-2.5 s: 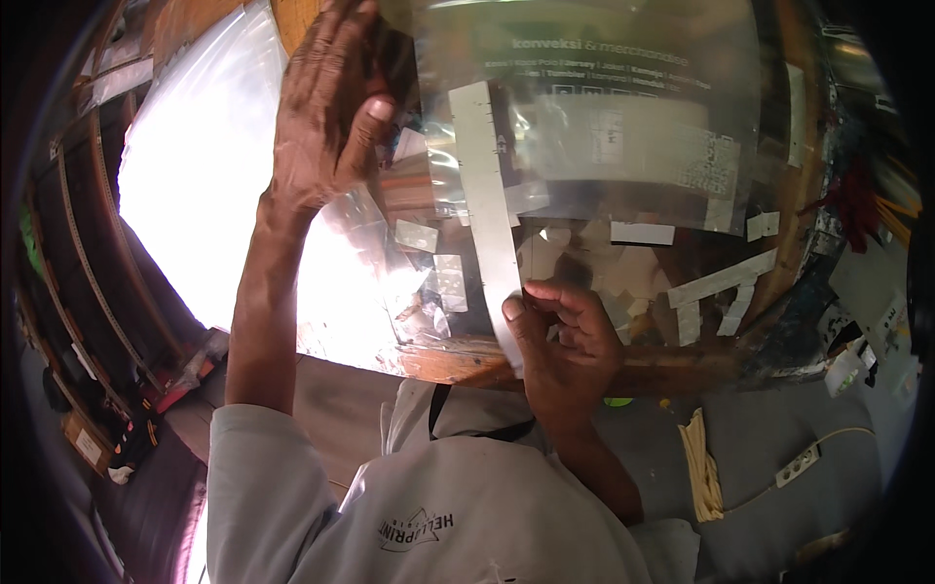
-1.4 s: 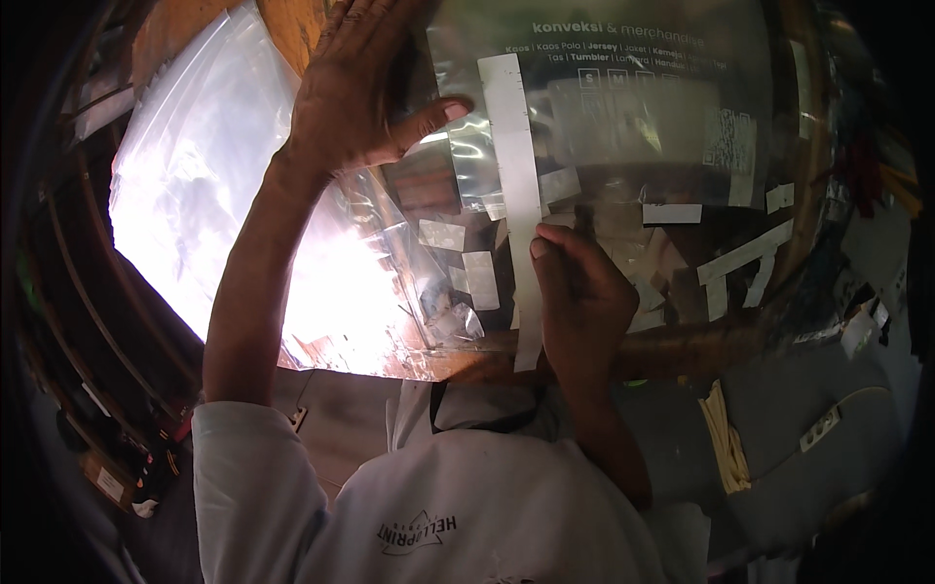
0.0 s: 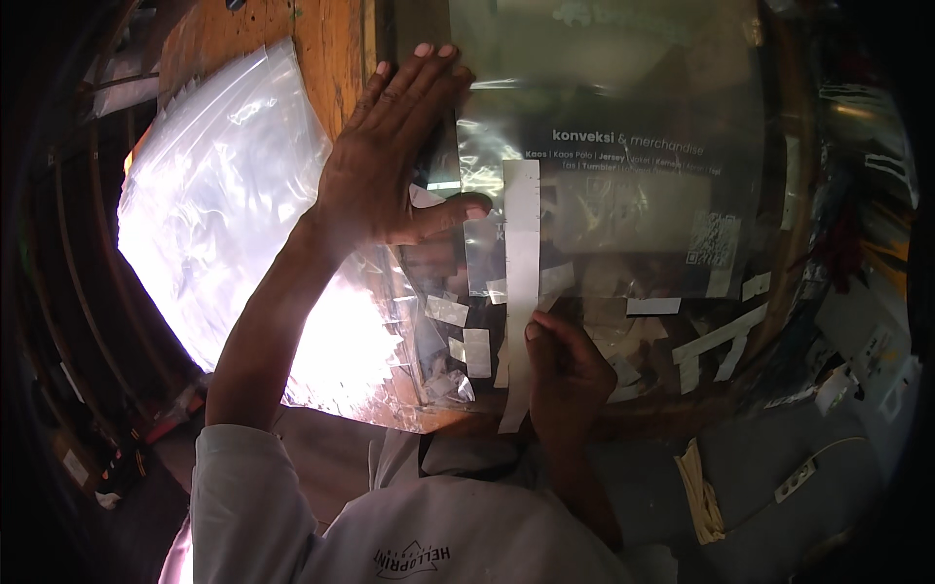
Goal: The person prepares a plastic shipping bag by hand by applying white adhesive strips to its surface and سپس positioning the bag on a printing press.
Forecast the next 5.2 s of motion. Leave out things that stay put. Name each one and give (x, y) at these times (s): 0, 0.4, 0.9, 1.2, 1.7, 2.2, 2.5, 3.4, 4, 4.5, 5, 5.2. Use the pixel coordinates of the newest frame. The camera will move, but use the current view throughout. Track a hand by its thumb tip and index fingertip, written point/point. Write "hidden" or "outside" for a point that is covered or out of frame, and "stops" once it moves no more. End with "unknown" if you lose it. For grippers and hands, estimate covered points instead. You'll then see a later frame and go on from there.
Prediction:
left hand: (486, 199)/(463, 71) (485, 203)/(458, 70) (483, 198)/(461, 71) (484, 210)/(454, 68) (487, 194)/(462, 71) (484, 207)/(460, 66) (489, 205)/(460, 62) (484, 212)/(460, 70) (469, 225)/(474, 126) (493, 263)/(515, 184) (495, 257)/(512, 181) (496, 254)/(517, 173)

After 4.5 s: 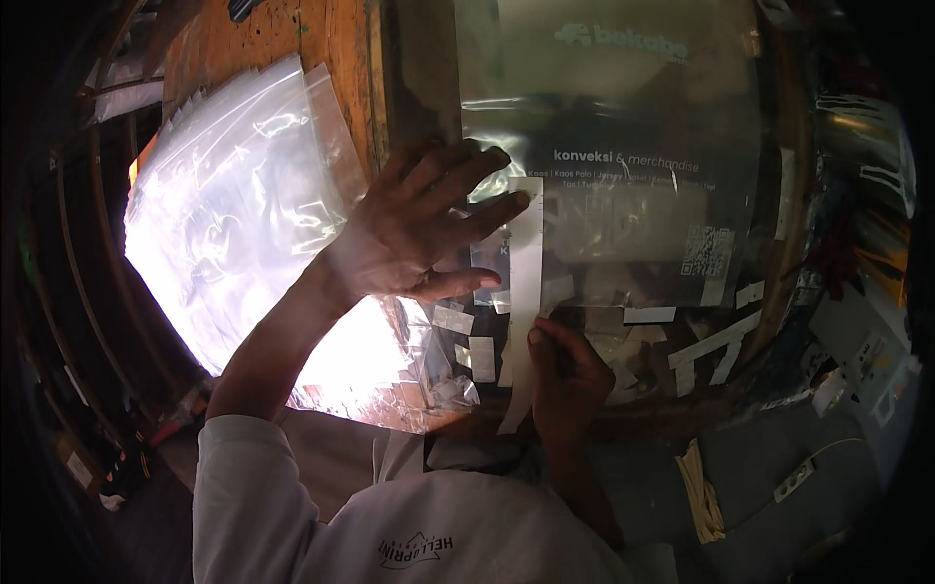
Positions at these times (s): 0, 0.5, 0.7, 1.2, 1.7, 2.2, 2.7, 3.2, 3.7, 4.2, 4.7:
long white adhesive strip: (524, 302) (524, 301) (525, 300) (524, 299) (524, 301) (549, 298) (676, 299) (667, 303) stops
left hand: (497, 274)/(518, 200) (499, 268)/(515, 196) (500, 265)/(520, 189) (489, 262)/(483, 141) (492, 211)/(442, 91) (501, 224)/(456, 94) (488, 222)/(440, 91) (492, 231)/(428, 93) unknown
right hand: (533, 337)/(538, 322) (533, 336)/(537, 322) (534, 334)/(539, 317) (535, 326)/(538, 313) (533, 327)/(536, 312) (566, 352)/(570, 334) (682, 332)/(688, 318) (676, 336)/(678, 321) stops

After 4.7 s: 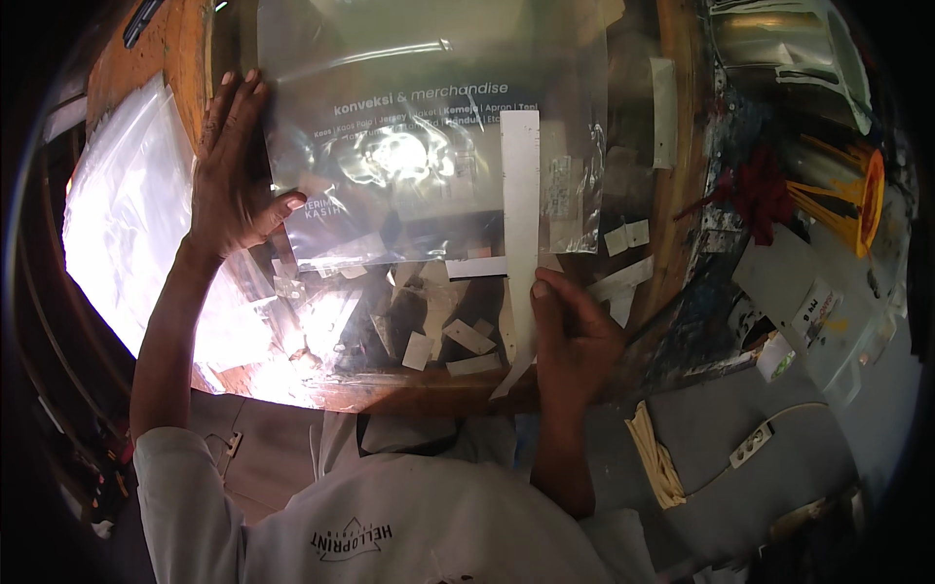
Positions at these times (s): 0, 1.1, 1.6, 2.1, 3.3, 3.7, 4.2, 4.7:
long white adhesive strip: (522, 251) (521, 270) (521, 259) (522, 254) (654, 297) (694, 314) (676, 325) (676, 325)
left hand: (313, 197)/(258, 80) (315, 190)/(264, 71) (313, 188)/(264, 76) (313, 195)/(264, 79) (288, 204)/(241, 77) (184, 146)/(183, 95) (148, 220)/(124, 205) (160, 275)/(129, 258)
right hand: (542, 289)/(542, 273) (539, 279)/(540, 263) (540, 283)/(540, 268) (540, 286)/(541, 272) (643, 348)/(651, 333) (693, 331)/(704, 321) (580, 360)/(592, 343) (429, 394)/(423, 372)

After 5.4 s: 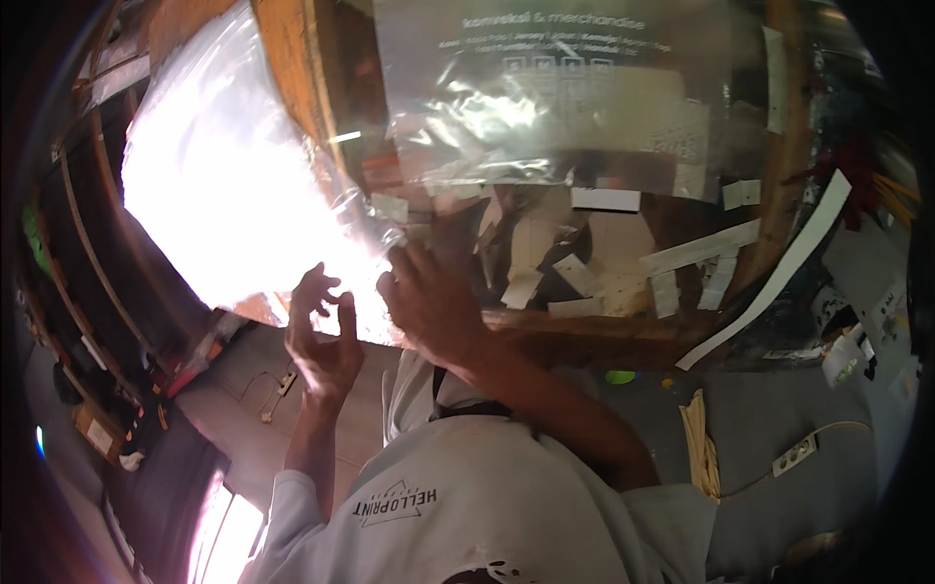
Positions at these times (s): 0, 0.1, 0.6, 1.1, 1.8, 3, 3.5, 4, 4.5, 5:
printed clear plastic bag: (552, 44) (552, 44) (552, 44) (549, 8) (546, 10) hidden (541, 10) stops
small piece of clear tape: (389, 239) (389, 244) (535, 101) outside outside stops
left hand: (341, 295)/(324, 268) (326, 293)/(297, 263) (455, 162)/(359, 80) (630, 47)/outside (638, 32)/outside unknown
right hand: (393, 296)/(393, 278) (386, 308)/(385, 293) (782, 95)/(792, 78) outside outside outside outside outside outside outside

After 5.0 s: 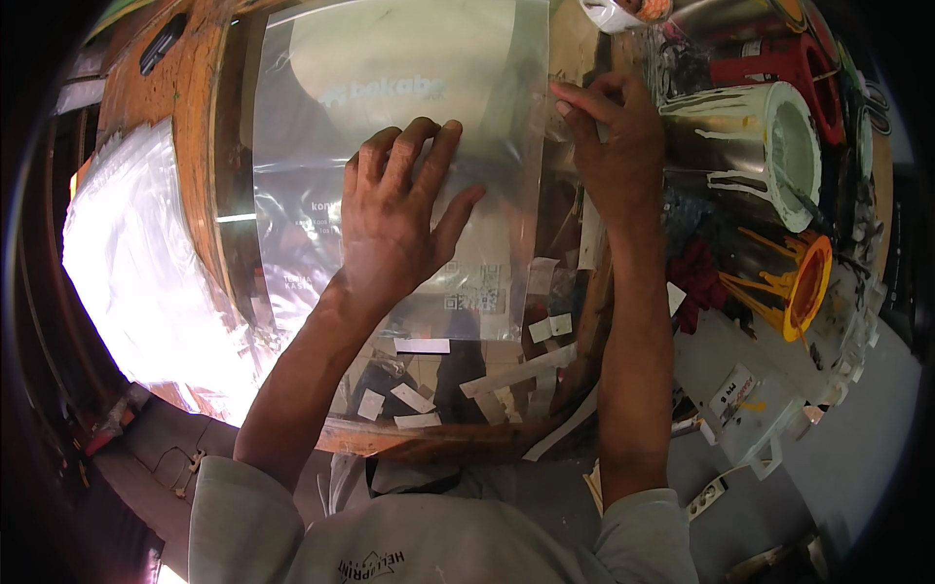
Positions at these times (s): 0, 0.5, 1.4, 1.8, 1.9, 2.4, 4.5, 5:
printed clear plastic bag: (396, 162) (395, 163) (372, 174) (369, 174) (369, 175) (370, 175) (383, 159) (395, 158)
left hand: (465, 190)/(458, 127) (461, 190)/(459, 126) (528, 152)/(546, 96) (545, 119)/(532, 95) (538, 121)/(526, 91) (502, 154)/(479, 53) (410, 287)/(380, 239) (418, 286)/(381, 238)
right hand: (562, 109)/(557, 90) (559, 131)/(554, 91) (564, 132)/(568, 79) (576, 109)/(619, 51) (585, 104)/(624, 50) (546, 139)/(622, 50) unknown

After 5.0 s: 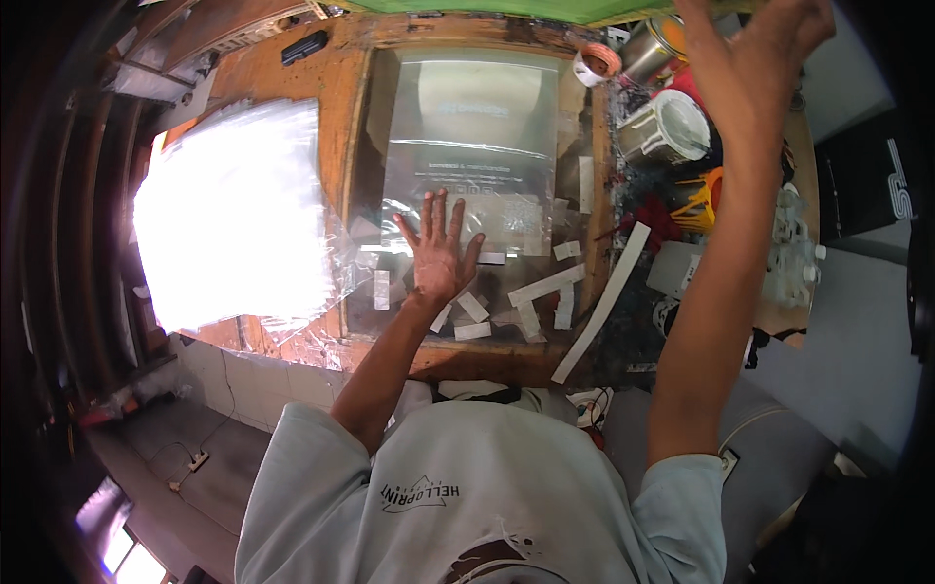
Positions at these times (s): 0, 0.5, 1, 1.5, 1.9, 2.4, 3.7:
green screen-printing frame: (548, 10) outside outside outside outside outside (608, 0)
left hand: (477, 237)/(458, 200) (486, 245)/(463, 203) (492, 251)/(465, 203) (505, 252)/(474, 201) (511, 249)/(480, 199) unknown

